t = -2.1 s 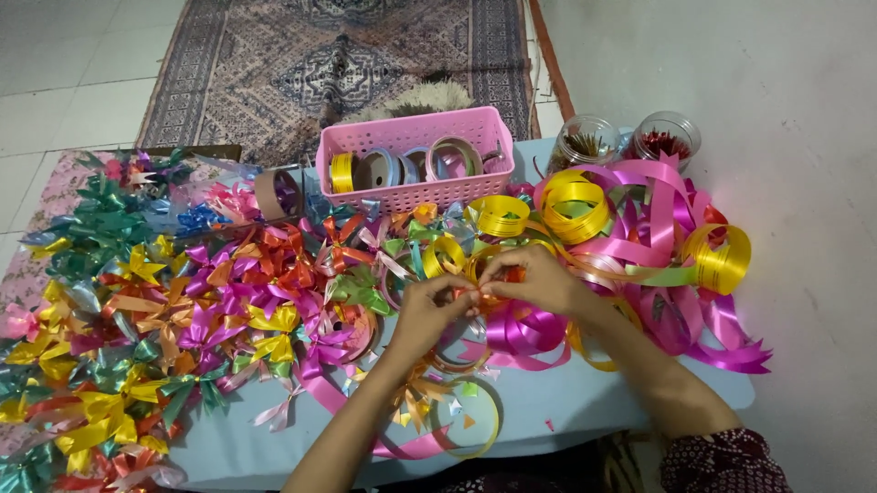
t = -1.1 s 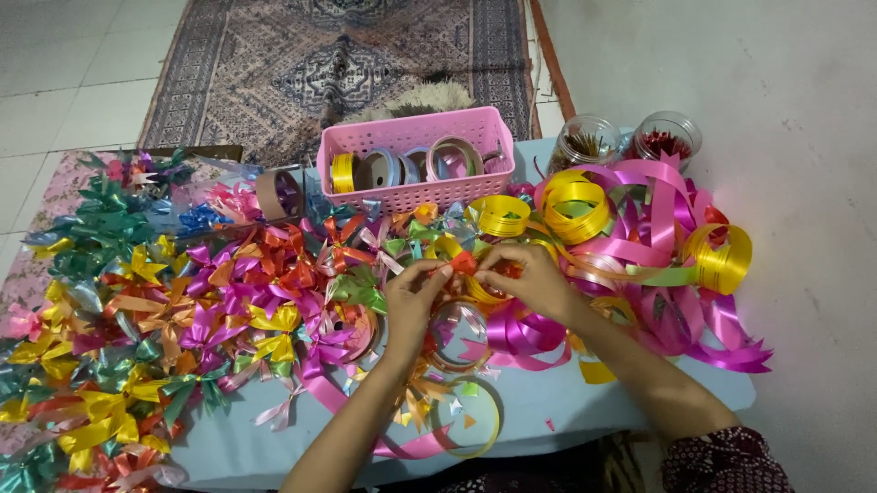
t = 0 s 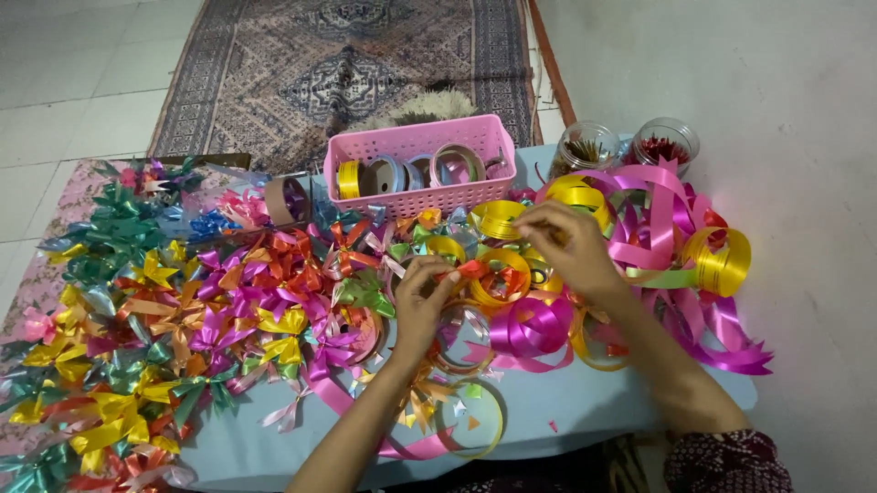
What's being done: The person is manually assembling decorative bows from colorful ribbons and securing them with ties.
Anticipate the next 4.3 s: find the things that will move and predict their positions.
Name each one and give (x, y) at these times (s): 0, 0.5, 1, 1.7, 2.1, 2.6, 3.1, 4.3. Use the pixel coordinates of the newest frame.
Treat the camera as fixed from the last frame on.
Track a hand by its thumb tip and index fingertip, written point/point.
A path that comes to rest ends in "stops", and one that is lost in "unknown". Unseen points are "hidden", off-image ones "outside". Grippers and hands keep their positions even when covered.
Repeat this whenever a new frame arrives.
gold twist tie: hidden hidden hidden hidden (569, 144) (567, 141) (549, 167) (470, 254)
right hand: (521, 232)/(515, 229) (597, 131)/(593, 128) (577, 151)/(581, 152) (578, 157)/(576, 155) (581, 158)/(573, 156) (579, 141)/(573, 137) (555, 151)/(549, 148) (475, 267)/(471, 256)

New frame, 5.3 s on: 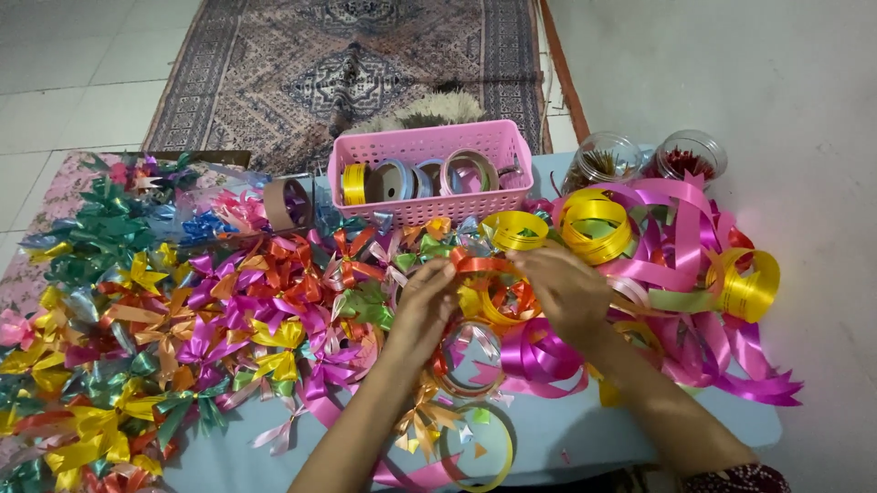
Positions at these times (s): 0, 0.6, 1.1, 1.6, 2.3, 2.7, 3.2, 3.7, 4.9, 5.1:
red-orange ribbon bow: (470, 264) (481, 287) (481, 278) (479, 280) (485, 283) (480, 284) (495, 295) (499, 297) (439, 251) (429, 247)
gold twist tie: (502, 256) (489, 255) (491, 264) (488, 272) (490, 276) (489, 276) (484, 281) (491, 279) hidden hidden
left hand: (453, 269)/(452, 265) (471, 285)/(472, 281) (469, 279)/(471, 277) (469, 279)/(471, 277) (477, 284)/(478, 281) (469, 286)/(471, 280) (485, 299)/(484, 291) (487, 303)/(487, 295) (428, 259)/(430, 255) (420, 254)/(420, 252)
right hand: (526, 268)/(516, 260) (510, 290)/(493, 271) (500, 288)/(493, 277) (496, 308)/(486, 296) (497, 301)/(493, 292) (506, 289)/(499, 277) (506, 272)/(498, 269) (499, 271)/(498, 267) (495, 289)/(486, 285) (493, 287)/(485, 287)

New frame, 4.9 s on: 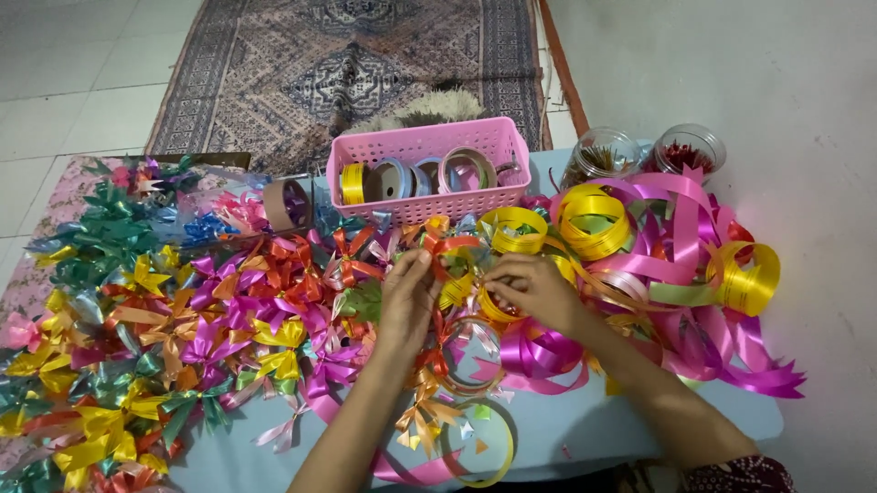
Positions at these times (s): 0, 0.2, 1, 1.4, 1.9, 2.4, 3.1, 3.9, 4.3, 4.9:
red-orange ribbon bow: (436, 248) (426, 244) (476, 270) (485, 278) (489, 276) (490, 275) (493, 275) (497, 278) (491, 279) (490, 284)
left hand: (425, 256)/(427, 252) (417, 251)/(418, 249) (467, 276)/(464, 273) (476, 283)/(474, 282) stops
right hand: (493, 285)/(484, 281) (490, 283)/(482, 283) (486, 286)/(495, 257) (479, 290)/(492, 244) (484, 291)/(490, 241) (482, 289)/(486, 247) (484, 286)/(497, 238) (484, 292)/(489, 245) (483, 284)/(481, 272) (484, 284)/(483, 283)

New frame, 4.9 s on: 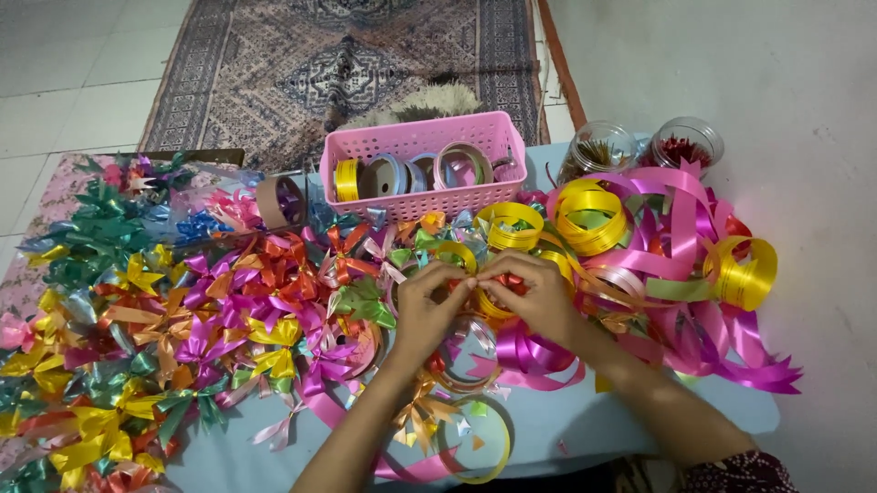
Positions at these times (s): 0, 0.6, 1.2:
red-orange ribbon bow: (486, 281) (487, 279) (472, 269)
left hand: (475, 281)/(472, 281) (475, 281)/(472, 281) (453, 265)/(452, 271)
right hand: (481, 281)/(479, 280) (483, 279)/(480, 277) (479, 287)/(482, 247)

